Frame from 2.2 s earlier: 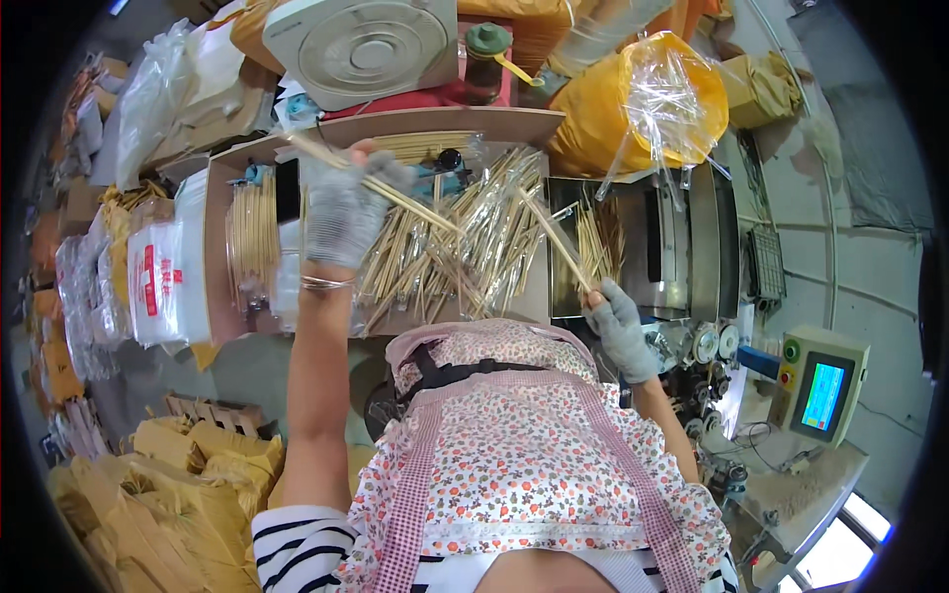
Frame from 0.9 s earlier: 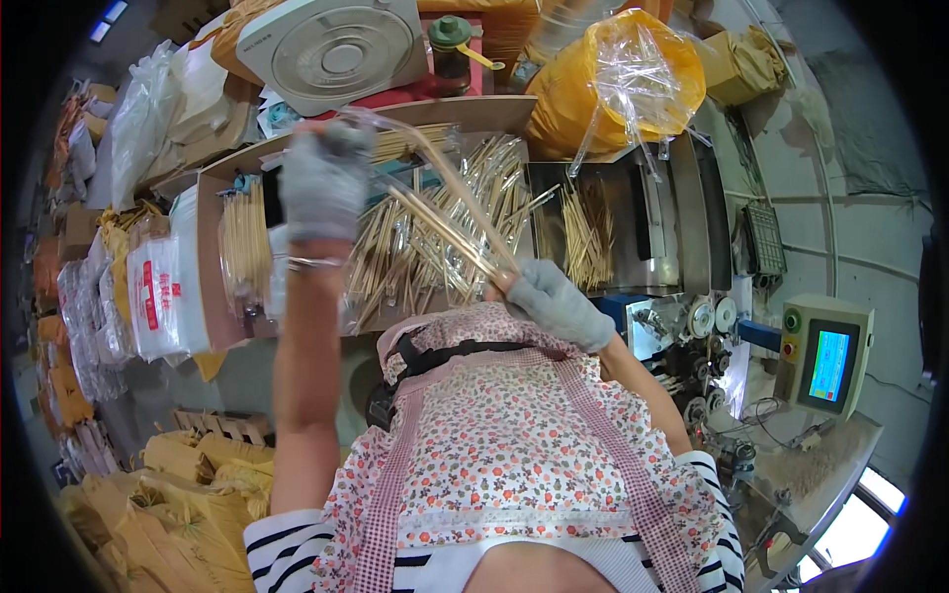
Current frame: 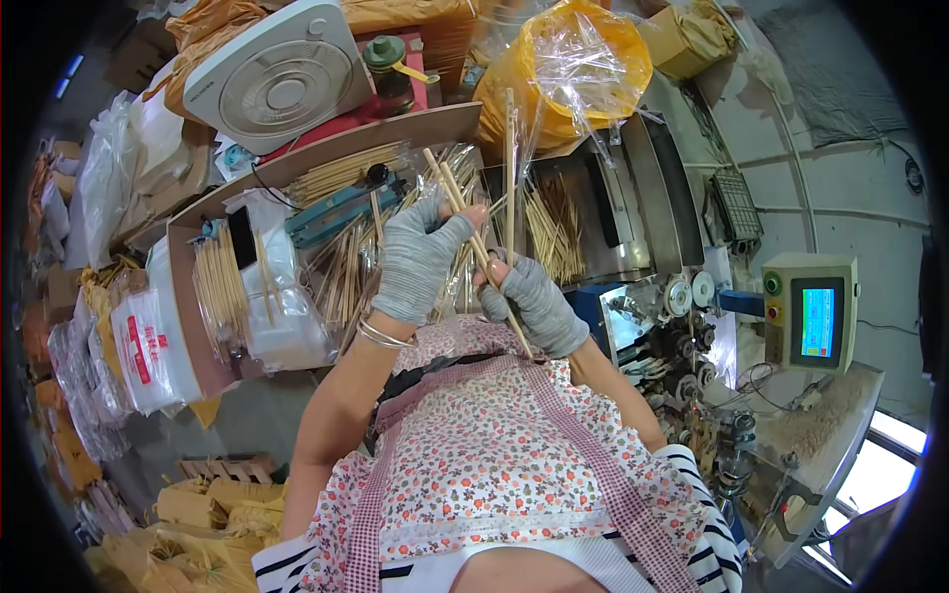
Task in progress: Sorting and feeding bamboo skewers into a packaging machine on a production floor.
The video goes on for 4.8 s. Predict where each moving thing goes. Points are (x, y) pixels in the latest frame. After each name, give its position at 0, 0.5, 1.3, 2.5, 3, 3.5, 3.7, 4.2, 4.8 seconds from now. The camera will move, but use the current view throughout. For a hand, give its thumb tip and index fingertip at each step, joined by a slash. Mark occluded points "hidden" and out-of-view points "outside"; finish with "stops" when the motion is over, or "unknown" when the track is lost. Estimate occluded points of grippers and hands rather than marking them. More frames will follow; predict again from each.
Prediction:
bunch of bare bamboo skewers: (479, 249) (481, 236) (477, 240) (503, 259) (519, 291) (566, 191) (563, 124) (608, 156) (562, 290)
plastic-wrapped bamboo skewers: (512, 178) (489, 165) (504, 168) (505, 149) (532, 142) (422, 84) (498, 170) hidden hidden
left hand: (478, 215)/(477, 216) (445, 162)/(423, 154) (451, 190)/(447, 186) (475, 181)/(462, 169) (516, 201)/(511, 199) (403, 141)/(399, 155) (467, 222)/(453, 220) (372, 322)/(367, 324) (344, 241)/(344, 237)
right hand: (500, 262)/(483, 285) (494, 256)/(481, 276) (494, 258)/(482, 275) (507, 248)/(485, 275) (497, 235)/(477, 258) (559, 192)/(543, 203) (544, 125)/(513, 132) (626, 118)/(610, 129) (555, 295)/(545, 305)

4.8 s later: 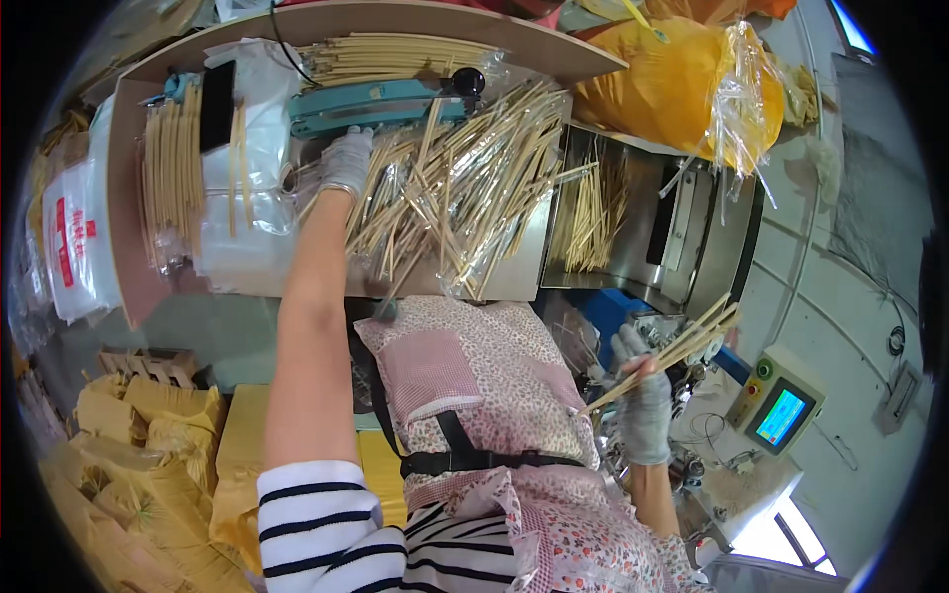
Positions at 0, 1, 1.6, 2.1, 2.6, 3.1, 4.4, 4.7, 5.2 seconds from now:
bunch of bare bamboo skewers: (664, 356) (513, 260) (509, 226) (722, 225) (666, 277) (687, 292) (722, 365) (803, 260) (691, 221)
plastic-wrapped bamboo skewers: hidden (444, 218) (468, 149) hidden hidden hidden hidden hidden hidden
bamboo skewers in crumpled clear wrappers: hidden hidden hidden hidden hidden (561, 169) (602, 431) (677, 367) (592, 244)
left hand: (367, 141)/(366, 134) (412, 107)/(430, 122) (479, 196)/(485, 214) (447, 295)/(437, 296) (428, 148)/(416, 144) (530, 180)/(545, 167) (560, 397)/(582, 374) (542, 251)/(533, 254) (623, 175)/(631, 151)
right hand: (659, 361)/(636, 357) (497, 327)/(486, 335) (494, 276)/(481, 272) (732, 205)/(710, 204) (630, 313)/(615, 309) (654, 308)/(633, 306) (647, 437)/(599, 439) (785, 254)/(741, 250) (681, 236)/(655, 212)

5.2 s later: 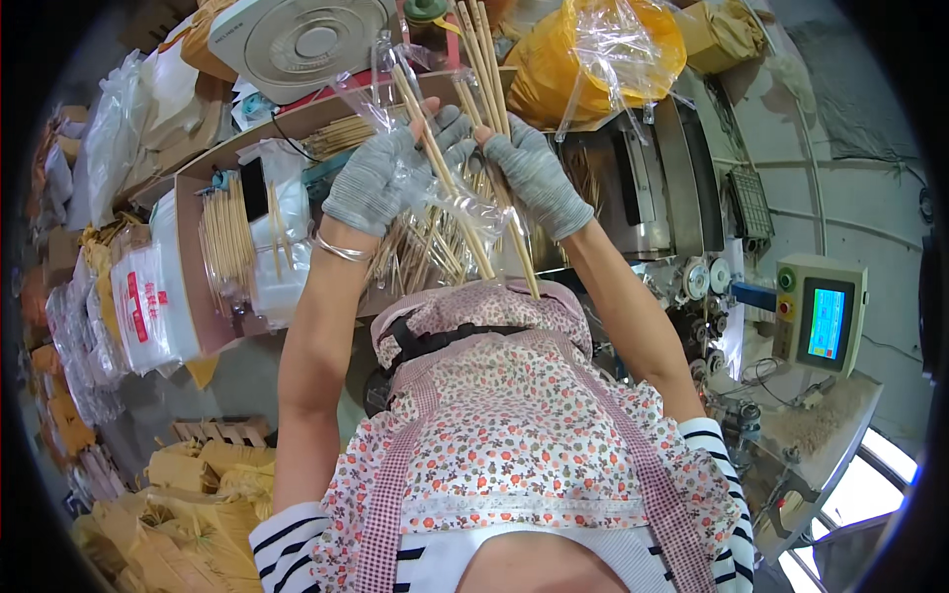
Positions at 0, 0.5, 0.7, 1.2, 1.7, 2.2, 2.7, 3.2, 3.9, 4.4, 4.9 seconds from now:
bunch of bare bamboo skewers: (492, 119) (556, 97) (510, 134) (640, 111) (631, 145) (576, 109) (586, 92) (704, 88) (740, 59) (792, 100) (812, 185)
bamboo skewers in crumpled clear wrappers: (437, 166) (445, 154) (448, 143) (478, 124) (481, 122) (530, 140) (521, 119) (565, 110) (588, 87) (624, 85) (381, 160)
left hand: (416, 117)/(436, 107) (423, 114)/(439, 107) (427, 112)/(441, 106) (413, 101)/(422, 91) (441, 107)/(441, 104) (465, 121)/(480, 121) (419, 104)/(428, 118) (483, 142)/(483, 161) (462, 134)/(464, 152) (423, 141)/(425, 152) (345, 100)/(362, 111)
right hand: (481, 128)/(471, 129) (514, 132)/(509, 138) (511, 203)/(510, 194) (596, 153)/(596, 147) (613, 160)/(602, 157) (520, 143)/(519, 140) (546, 117)/(536, 117) (642, 78)/(636, 85) (704, 64)/(679, 64) (750, 88)/(742, 68) (815, 167)/(799, 169)

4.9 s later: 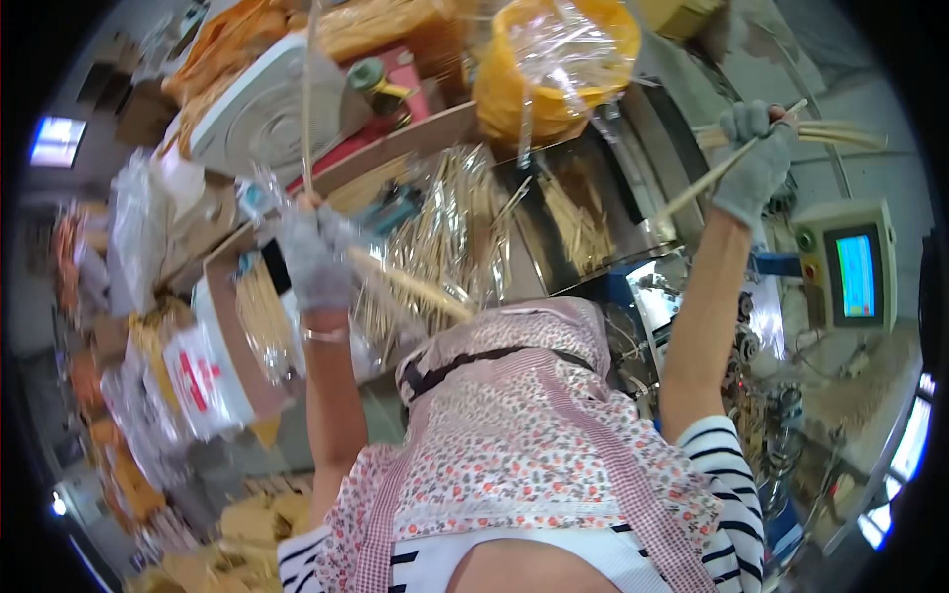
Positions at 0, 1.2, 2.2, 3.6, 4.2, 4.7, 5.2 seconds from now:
bunch of bare bamboo skewers: (786, 135) (516, 175) (518, 154) (578, 231) hidden hidden hidden
bamboo skewers in crumpled clear wrappers: (348, 245) (462, 153) (480, 175) hidden hidden hidden hidden
left hand: (304, 201)/(319, 207) (432, 166)/(438, 156) (473, 129)/(488, 140) (427, 50)/(429, 55) (442, 323)/(434, 319) (446, 272)/(443, 274) (462, 308)/(475, 310)
right hand: (783, 112)/(765, 122) (509, 219)/(504, 228) (505, 198)/(493, 220) (589, 236)/(597, 235) (492, 285)/(503, 272) (454, 253)/(464, 247) (448, 276)/(449, 281)

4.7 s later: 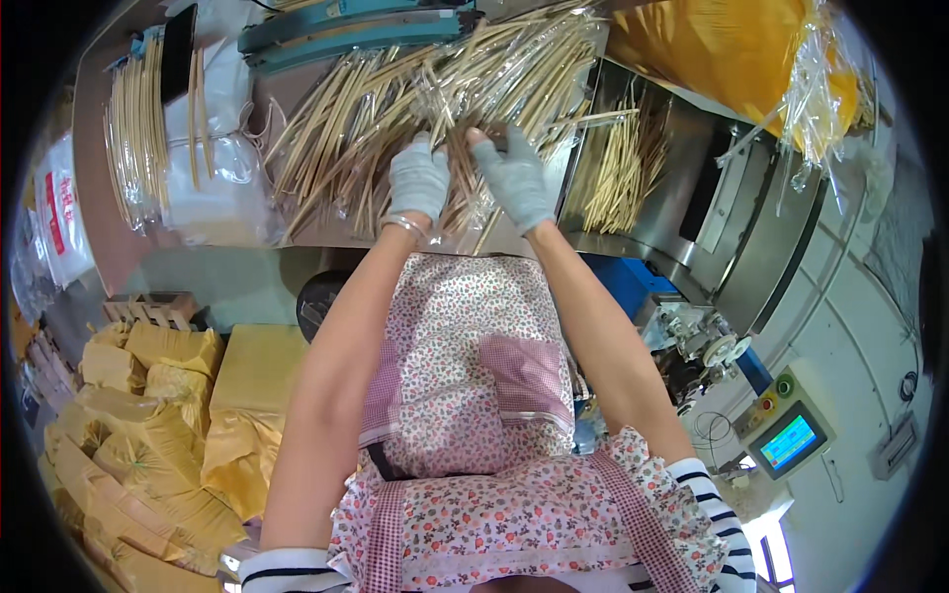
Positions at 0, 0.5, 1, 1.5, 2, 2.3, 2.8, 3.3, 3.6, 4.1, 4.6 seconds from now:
small bunch of bamboo skewers: hidden (467, 179) (450, 132) (486, 193) (516, 309) (523, 282) (710, 366) (738, 386) (778, 362) (831, 371) (807, 357)
plastic-wrapped bamboo skewers: hidden hidden hidden hidden (475, 246) (523, 322) (656, 266) (668, 319) (741, 329) (767, 349) (774, 328)
bamboo skewers with clear wrapper: hidden hidden hidden hidden hidden hidden hidden (645, 133) (671, 329) (696, 347) (677, 297)
left hand: (447, 147)/(437, 143) (464, 242)/(481, 252) (365, 211)/(383, 208) (393, 170)/(397, 155) (444, 112)/(457, 134) (465, 134)/(473, 157) (454, 136)/(504, 131) (571, 233)/(590, 232) (627, 360)/(613, 344) (631, 390)/(611, 376) (628, 392)/(638, 333)
right hand: (483, 133)/(497, 128) (464, 175)/(459, 180) (472, 147)/(479, 140) (474, 160)/(473, 176) (492, 281)/(477, 301) (505, 236)/(477, 260) (746, 332)/(736, 313) (775, 351)/(763, 341) (821, 336)/(805, 326) (871, 347)/(847, 311) (872, 312)/(856, 304)

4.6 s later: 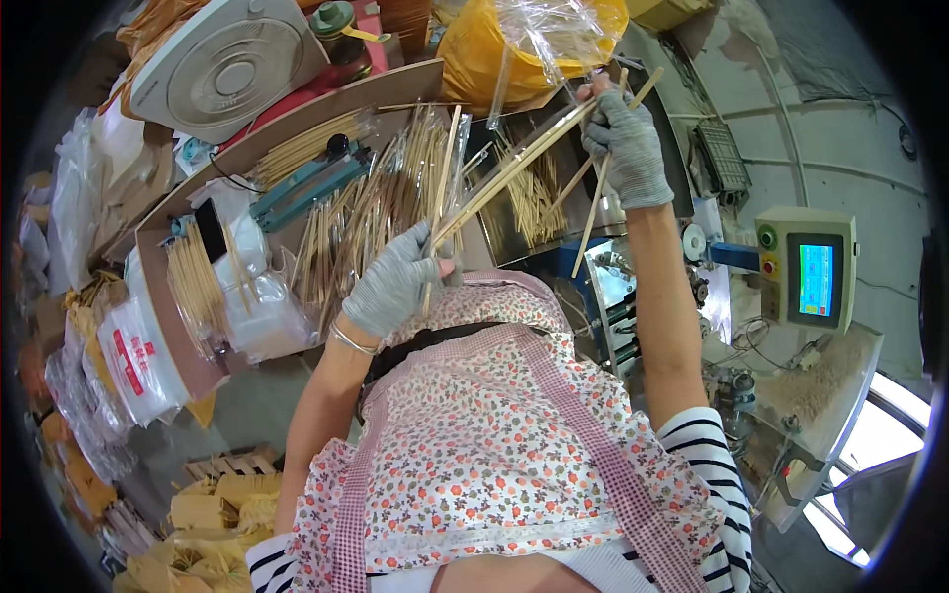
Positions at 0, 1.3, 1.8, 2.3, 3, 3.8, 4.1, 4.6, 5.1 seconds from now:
small bunch of bamboo skewers: (608, 160) (634, 186) (597, 221) (515, 236) (468, 207) (582, 210) (531, 221) (461, 182) (430, 158)
plastic-wrapped bamboo skewers: (516, 166) (580, 129) (511, 162) hidden hidden hidden hidden hidden hidden
bamboo skewers with clear wrapper: (443, 200) (330, 167) (349, 267) (375, 230) (416, 232) hidden hidden hidden hidden
plastic-wrapped bamboo skewers: hidden hidden hidden hidden hidden hidden (348, 217) (418, 238) (388, 186)
left hand: (459, 260)/(460, 236) (358, 225)/(365, 233) (354, 252)/(364, 263) (396, 238)/(408, 232) (429, 255)/(442, 275) (359, 242)/(346, 232) (361, 241)/(361, 246) (405, 301)/(413, 303) (361, 187)/(375, 182)
right hand: (606, 84)/(590, 97) (697, 110)/(673, 101) (594, 189)/(579, 183) (494, 227)/(479, 224) (454, 169)/(436, 179) (578, 183)/(569, 184) (519, 200)/(509, 210) (448, 148)/(439, 154) (402, 134)/(392, 139)

